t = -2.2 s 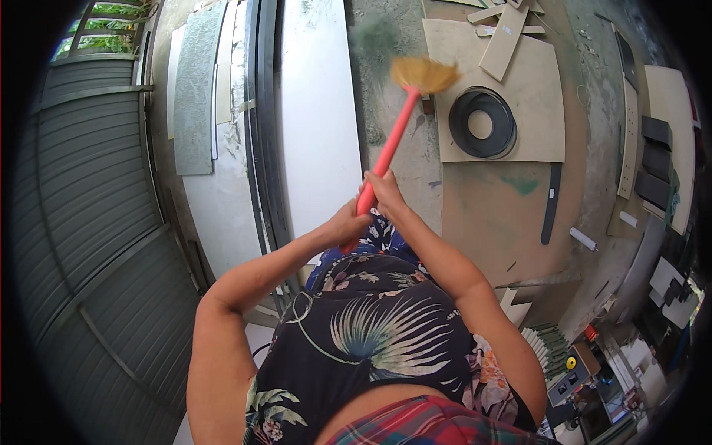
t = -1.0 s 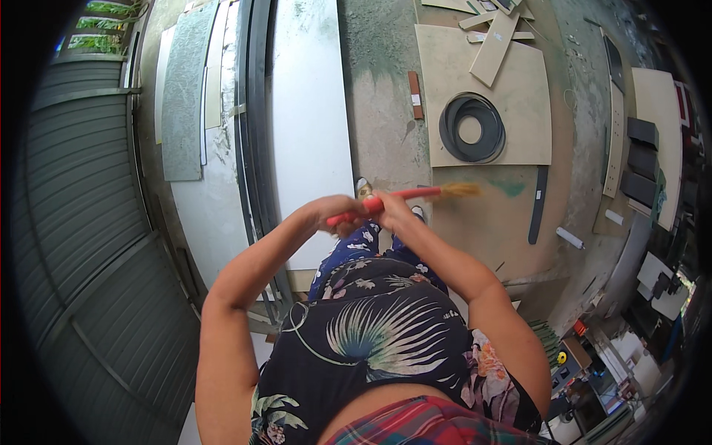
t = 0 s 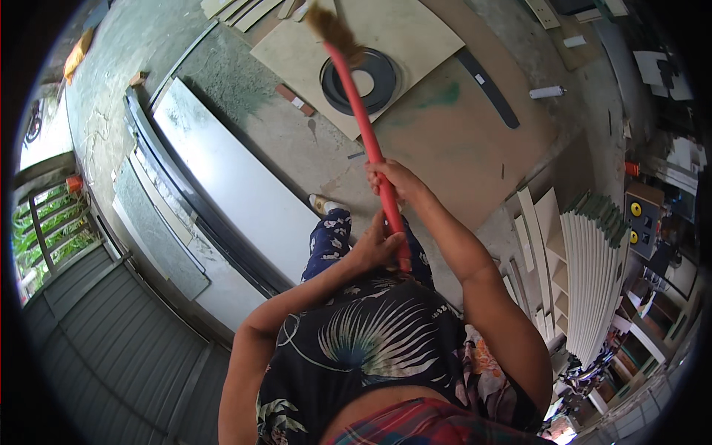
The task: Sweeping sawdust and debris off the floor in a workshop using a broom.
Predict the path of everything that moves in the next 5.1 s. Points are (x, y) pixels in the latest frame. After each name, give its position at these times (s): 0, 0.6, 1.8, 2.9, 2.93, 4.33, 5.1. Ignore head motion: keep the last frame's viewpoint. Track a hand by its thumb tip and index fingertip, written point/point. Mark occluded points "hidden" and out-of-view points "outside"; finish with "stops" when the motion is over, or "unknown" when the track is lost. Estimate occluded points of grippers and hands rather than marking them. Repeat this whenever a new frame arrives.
red-handled straw broom: (366, 128) (416, 203) (456, 68) (481, 27) (483, 28) outside outside
left hand: (398, 234)/(386, 213) (458, 254)/(464, 243) (498, 146)/(488, 156) (475, 35)/(471, 44) (474, 35)/(471, 43) (451, 96)/(449, 101) (453, 71)/(450, 76)
right hand: (368, 163)/(372, 168) (429, 219)/(433, 223) (469, 99)/(464, 96) (515, 34)/(510, 35) (516, 37)/(512, 38) (338, 10)/(338, 8) outside

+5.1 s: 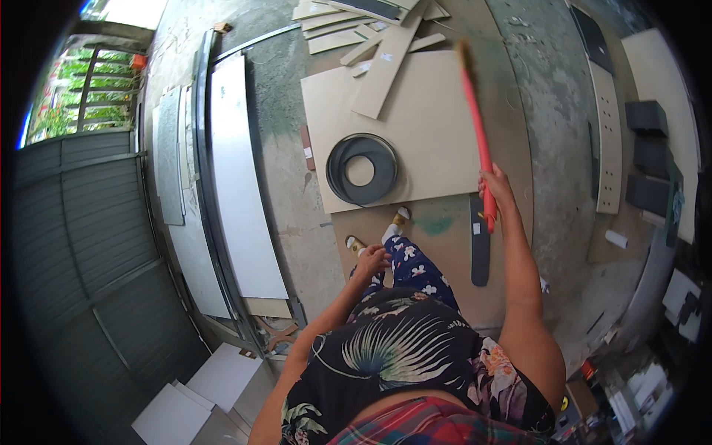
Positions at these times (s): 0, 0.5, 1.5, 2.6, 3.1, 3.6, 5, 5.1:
red-handled straw broom: (479, 131) (521, 215) (440, 348) (495, 332) (493, 344) (492, 348) (534, 272) (537, 275)
left hand: (382, 248)/(383, 246) (395, 242)/(394, 239) (386, 270)/(386, 265) (437, 287)/(441, 279) (471, 284)/(468, 281) (472, 294)/(470, 292) (437, 234)/(433, 232) (443, 234)/(440, 231)
right hand: (482, 172)/(482, 168) (508, 256)/(510, 250) (393, 371)/(399, 372) (457, 366)/(466, 356) (454, 372)/(461, 365) (451, 379)/(460, 370) (503, 293)/(514, 291) (495, 300)/(509, 298)

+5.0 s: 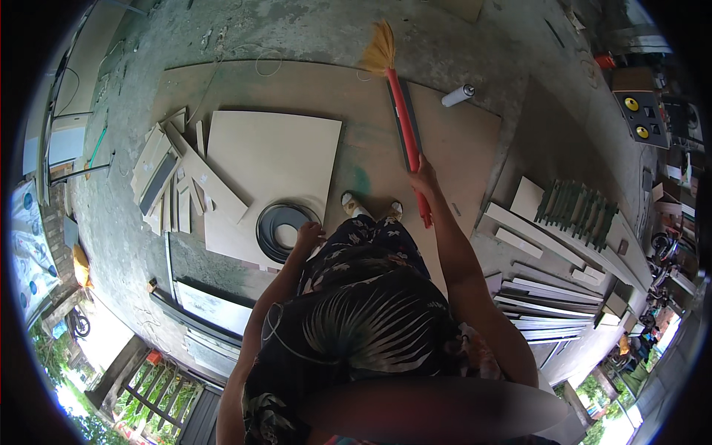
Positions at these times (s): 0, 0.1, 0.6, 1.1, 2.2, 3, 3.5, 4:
red-handled straw broom: (404, 122) (411, 118) (419, 111) (376, 217) (416, 135) (429, 172) (405, 105) (432, 129)
left hand: (318, 225)/(320, 225) (318, 221)/(319, 219) (332, 228)/(332, 227) (375, 239)/(373, 240) (383, 247)/(380, 248) (390, 250)/(384, 252) (390, 236)/(389, 237) (386, 218)/(383, 218)
right hand: (412, 171)/(419, 152) (418, 181)/(425, 162) (440, 154)/(434, 152) (427, 219)/(426, 217) (460, 155)/(458, 151) (478, 177)/(475, 174) (435, 119)/(433, 116) (463, 141)/(463, 140)

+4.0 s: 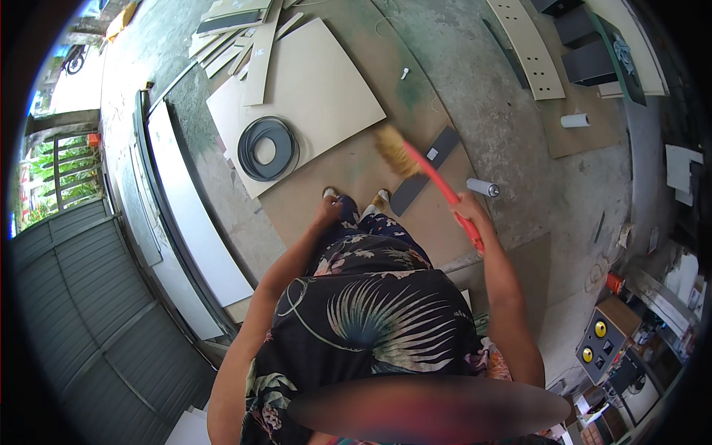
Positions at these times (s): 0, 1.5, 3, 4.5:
red-handled straw broom: (436, 180) (421, 89) (496, 37) (586, 55)
left hand: (338, 205)/(337, 204) (323, 118)/(321, 120) (396, 63)/(392, 68) (448, 1)/(444, 2)
right hand: (449, 211)/(450, 210) (417, 98)/(419, 104) (514, 72)/(511, 71) (583, 61)/(579, 61)

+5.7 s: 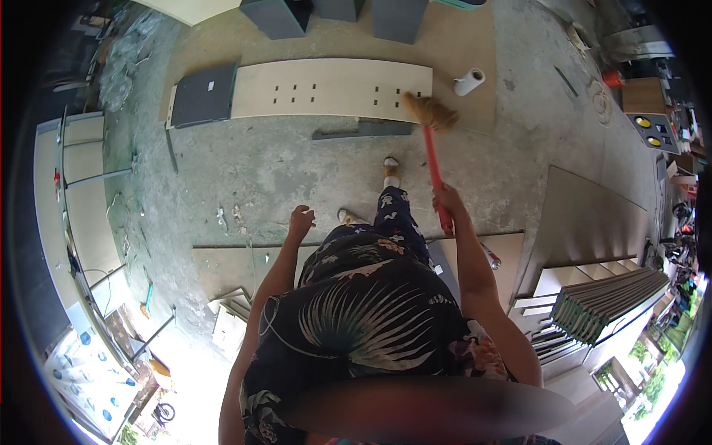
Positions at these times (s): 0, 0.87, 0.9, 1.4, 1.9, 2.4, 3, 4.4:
red-handled straw broom: (433, 161) (351, 184) (338, 189) (426, 168) (325, 194) (330, 130) (384, 126) (302, 159)
left hand: (311, 214)/(308, 211) (300, 252)/(299, 250) (300, 255)/(299, 253) (306, 247)/(304, 245) (296, 253)/(296, 252) (288, 219)/(287, 218) (295, 197)/(290, 196) (256, 222)/(255, 220)
right hand: (435, 191)/(435, 189) (365, 212)/(366, 218) (359, 213)/(361, 220) (431, 213)/(431, 211) (346, 210)/(347, 213) (368, 168)/(362, 163) (410, 180)/(406, 170) (320, 193)/(319, 191)

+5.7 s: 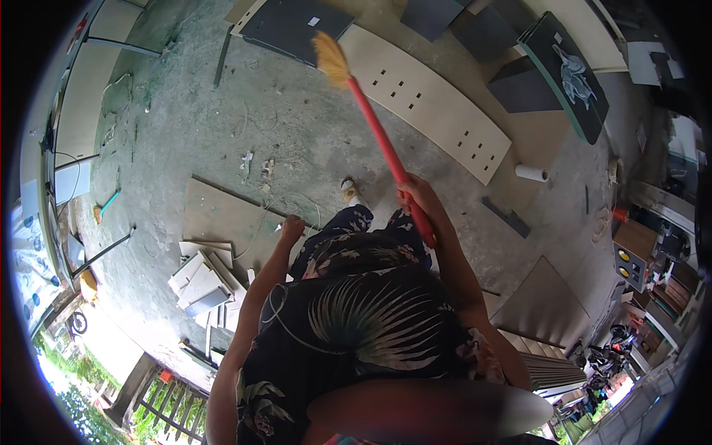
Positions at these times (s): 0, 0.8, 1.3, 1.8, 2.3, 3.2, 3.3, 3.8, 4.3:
red-handled straw broom: (379, 133) (470, 110) (520, 120) (468, 47) (460, 52) (368, 48) (354, 40) (420, 67) (275, 69)
left hand: (301, 221)/(298, 219) (316, 184)/(315, 185) (370, 128)/(364, 127) (355, 169)/(350, 171) (361, 146)/(353, 147) (369, 171)/(363, 174) (368, 178)/(363, 181) (352, 188)/(349, 191) (330, 216)/(330, 218)
right hand: (401, 186)/(401, 185) (493, 147)/(491, 151) (510, 111)/(512, 112) (486, 71)/(489, 78) (447, 52)/(453, 58) (382, 62)/(384, 66) (384, 51)/(386, 56) (404, 82)/(406, 85) (316, 79)/(317, 82)

